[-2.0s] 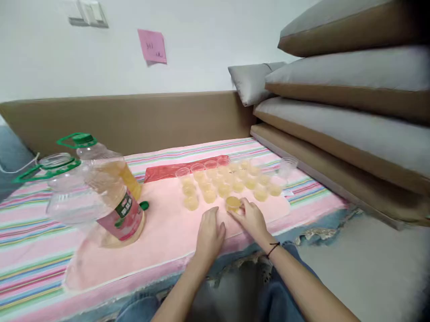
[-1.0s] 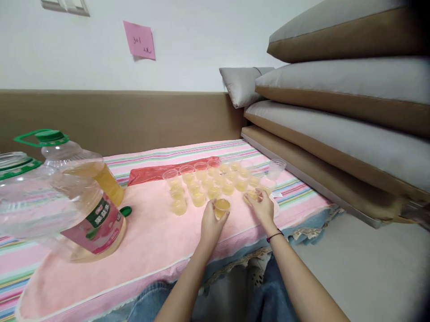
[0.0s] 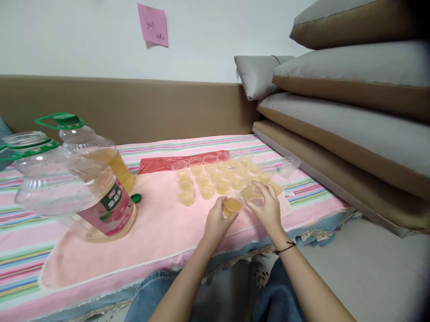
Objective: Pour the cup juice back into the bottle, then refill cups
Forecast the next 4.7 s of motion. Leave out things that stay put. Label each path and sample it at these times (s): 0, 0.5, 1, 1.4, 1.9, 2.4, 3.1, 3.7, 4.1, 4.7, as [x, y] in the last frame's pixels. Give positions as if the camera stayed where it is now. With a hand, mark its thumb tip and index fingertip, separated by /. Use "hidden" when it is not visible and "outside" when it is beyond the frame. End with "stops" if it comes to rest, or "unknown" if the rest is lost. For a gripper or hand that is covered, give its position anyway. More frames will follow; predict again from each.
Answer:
clear plastic cup: [251, 194] [248, 193] [248, 194] [248, 194] [249, 195] [249, 195] [249, 195] [254, 196] [254, 196] [258, 173]
right hand: [251, 199]/[251, 182] [250, 200]/[249, 182] [250, 200]/[248, 181] [249, 199]/[247, 180] [250, 198]/[246, 181] [250, 198]/[246, 181] [250, 198]/[247, 181] [252, 198]/[254, 182] [254, 197]/[256, 182] [254, 175]/[257, 162]

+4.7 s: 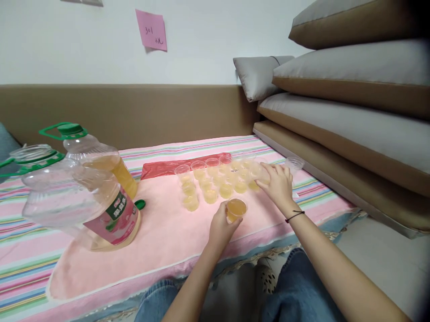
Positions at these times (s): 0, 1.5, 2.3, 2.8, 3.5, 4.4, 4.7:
clear plastic cup: [263, 176] [257, 170] [269, 197] [272, 193] [296, 155] hidden hidden
left hand: [240, 219]/[233, 205] [239, 220]/[233, 205] [239, 220]/[231, 203] [239, 218]/[231, 201] [237, 214]/[228, 202] [238, 220]/[227, 201] [231, 223]/[220, 203]
right hand: [258, 178]/[261, 165] [261, 171]/[248, 168] [261, 195]/[270, 191] [267, 191]/[274, 184] [296, 158]/[299, 152] [292, 167]/[293, 158] [241, 226]/[244, 203]

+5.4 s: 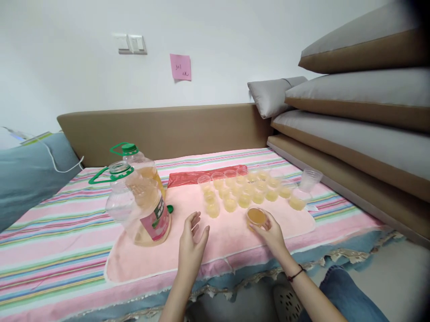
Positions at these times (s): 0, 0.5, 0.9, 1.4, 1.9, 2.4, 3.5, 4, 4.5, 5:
clear plastic cup: [256, 219] [245, 216] [201, 197] [141, 174] [133, 174] [131, 175] [129, 174] [127, 172] [126, 170] [125, 168]
left hand: [206, 225]/[198, 215] [194, 227]/[189, 216] [150, 233]/[124, 231] [149, 232]/[110, 229] [143, 234]/[113, 228] [144, 234]/[114, 228] [144, 235]/[113, 228] [144, 235]/[113, 228] [144, 235]/[113, 227] [136, 235]/[115, 228]
right hand: [250, 223]/[257, 209] [238, 220]/[245, 203] [192, 204]/[199, 183] [130, 177]/[139, 162] [121, 177]/[128, 163] [120, 179]/[125, 165] [118, 180]/[122, 167] [117, 180]/[121, 168] stops

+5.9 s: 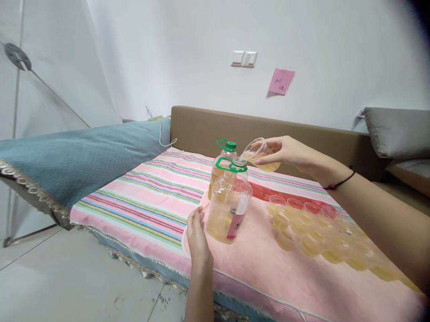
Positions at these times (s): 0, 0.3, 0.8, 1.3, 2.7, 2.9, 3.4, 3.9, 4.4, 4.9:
clear plastic cup: [261, 155] [260, 154] [259, 153] [257, 151] [248, 146] [244, 146] [239, 151] [239, 154] [241, 159] [249, 162]
left hand: [197, 211]/[201, 207] [198, 212]/[202, 208] [199, 212]/[202, 208] [199, 211]/[203, 208] [204, 211]/[207, 208] [206, 211]/[208, 207] stops
right hand: [254, 163]/[249, 154] [254, 164]/[249, 154] [254, 162]/[247, 153] [252, 160]/[246, 150] [247, 160]/[237, 149] [243, 160]/[230, 147] [235, 155]/[224, 156] [240, 152]/[223, 160] [244, 153]/[225, 164] [252, 155]/[234, 165]

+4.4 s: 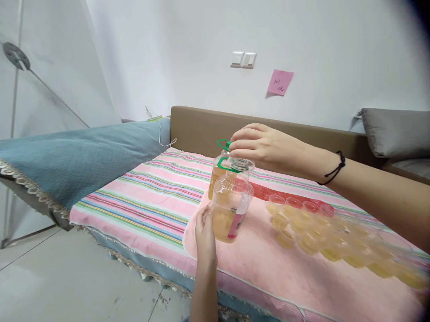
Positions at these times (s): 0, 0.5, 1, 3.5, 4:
clear plastic cup: [243, 158] [251, 161] [266, 162] hidden hidden
left hand: [210, 210]/[211, 205] [210, 211]/[211, 206] [210, 211]/[210, 206] [306, 240]/[312, 230] [307, 240]/[312, 229]
right hand: [245, 152]/[227, 163] [253, 154]/[236, 164] [273, 159]/[253, 162] outside outside

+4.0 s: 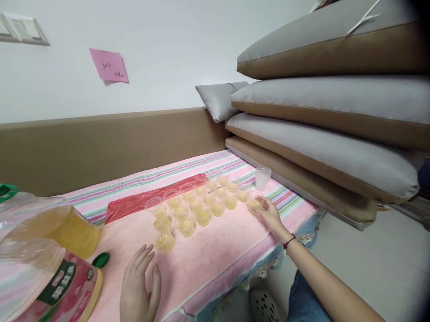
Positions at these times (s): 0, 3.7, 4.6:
clear plastic cup: [255, 204] [258, 180] [255, 180]
left hand: [156, 266]/[155, 252] [188, 289]/[194, 273] [188, 287]/[194, 272]
right hand: [251, 206]/[257, 198] [257, 185]/[246, 177] [253, 184]/[243, 176]

